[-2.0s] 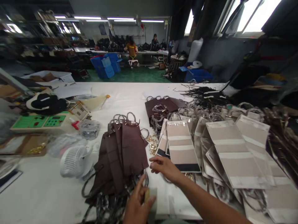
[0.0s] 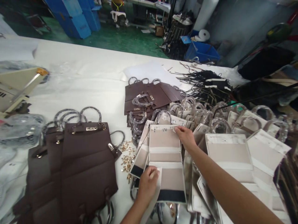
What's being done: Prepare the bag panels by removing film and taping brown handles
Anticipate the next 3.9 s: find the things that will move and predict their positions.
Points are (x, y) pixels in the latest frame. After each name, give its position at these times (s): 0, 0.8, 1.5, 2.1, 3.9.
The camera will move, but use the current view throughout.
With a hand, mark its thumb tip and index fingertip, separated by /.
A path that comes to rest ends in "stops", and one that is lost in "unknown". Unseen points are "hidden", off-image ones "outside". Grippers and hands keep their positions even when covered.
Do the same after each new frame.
tape strip with yellow backing: (156, 188) (152, 216) hidden hidden hidden
beige bag panel with white stripes: (167, 163) (157, 173) (155, 178) stops
left hand: (158, 172)/(159, 173) (155, 192)/(156, 187) (155, 202)/(158, 209) (154, 186)/(155, 190) (158, 207)/(160, 206)
right hand: (176, 128)/(175, 130) (171, 141)/(171, 138) (163, 180)/(163, 183) (159, 142)/(161, 138) (152, 160)/(154, 159)

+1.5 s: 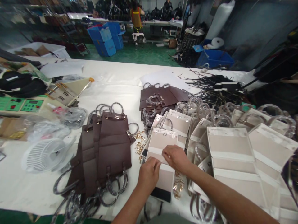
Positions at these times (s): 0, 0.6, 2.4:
left hand: (158, 163)/(160, 169) (159, 162)/(159, 166) (161, 175)/(163, 176)
right hand: (165, 152)/(165, 155) (165, 130)/(167, 128) (158, 140)/(160, 141)

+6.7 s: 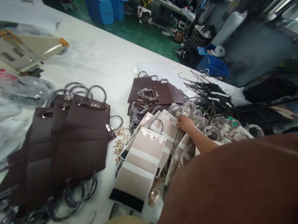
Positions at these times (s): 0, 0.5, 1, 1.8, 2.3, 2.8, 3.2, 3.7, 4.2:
tape strip with yellow backing: hidden hidden (148, 212) (137, 160) (134, 154) (133, 155) (130, 157) (128, 161) (130, 163)
right hand: (180, 123)/(179, 121) (179, 127)/(181, 123) (180, 129)/(179, 128) (158, 186)/(156, 182) (160, 165)/(157, 165) (169, 129)/(168, 132) (170, 120)/(169, 121) (168, 120)/(168, 122) (159, 157)/(159, 158)

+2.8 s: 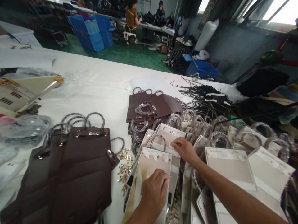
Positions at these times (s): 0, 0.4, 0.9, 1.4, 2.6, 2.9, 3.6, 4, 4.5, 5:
tape strip with yellow backing: (139, 184) (135, 182) (133, 190) (136, 194) (123, 191) (117, 203) (99, 217) (114, 223) (120, 208) (125, 182)
beige bag panel with white stripes: (153, 184) (153, 184) (153, 184) (153, 184) (153, 184) (153, 183) (123, 197) (125, 195) stops
beige bag panel with white stripes: (169, 146) (169, 146) (169, 146) (169, 146) (169, 146) (170, 151) (128, 152) (133, 149) stops
left hand: (165, 178)/(168, 181) (156, 173)/(155, 178) (160, 176)/(156, 182) (165, 190)/(165, 187) (145, 167)/(147, 169) (142, 174)/(144, 177) (104, 211)/(102, 208) (145, 208)/(144, 223) (162, 200)/(163, 205) (155, 180)/(156, 183)
right hand: (173, 144)/(173, 147) (172, 132)/(172, 133) (171, 135)/(170, 136) (168, 180)/(168, 182) (163, 128)/(163, 129) (164, 126)/(168, 120) (116, 155)/(111, 144) (150, 223)/(147, 214) (167, 200)/(166, 203) (178, 138)/(177, 139)

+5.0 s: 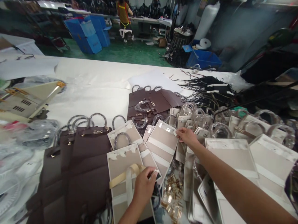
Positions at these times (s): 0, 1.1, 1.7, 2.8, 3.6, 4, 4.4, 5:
tape strip with yellow backing: (128, 174) (125, 176) (124, 186) (128, 175) (115, 220) outside (113, 205) (124, 179)
left hand: (156, 172)/(157, 175) (155, 176)/(155, 179) (159, 189)/(161, 195) (154, 176)/(156, 177) unknown
right hand: (177, 131)/(176, 133) (176, 128)/(175, 128) (165, 187)/(165, 191) (170, 124)/(170, 125) unknown

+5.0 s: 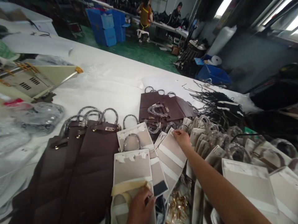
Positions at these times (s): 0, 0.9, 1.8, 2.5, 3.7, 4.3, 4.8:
tape strip with yellow backing: (130, 187) (134, 199) (138, 198) (139, 177) (135, 179) (140, 193) (137, 187)
beige bag panel with white stripes: (171, 159) (176, 180) (183, 183) stops
left hand: (153, 197)/(151, 203) (164, 215)/outside (179, 206)/(180, 197) (174, 179)/(175, 186) (171, 180)/(164, 193) (178, 204)/(174, 182) (171, 191)/(173, 193)
right hand: (173, 132)/(174, 132) (190, 169)/(192, 163) (186, 200)/(186, 199) (182, 151)/(183, 154) (185, 138)/(183, 138) (181, 198)/(180, 196) (175, 186)/(172, 182)

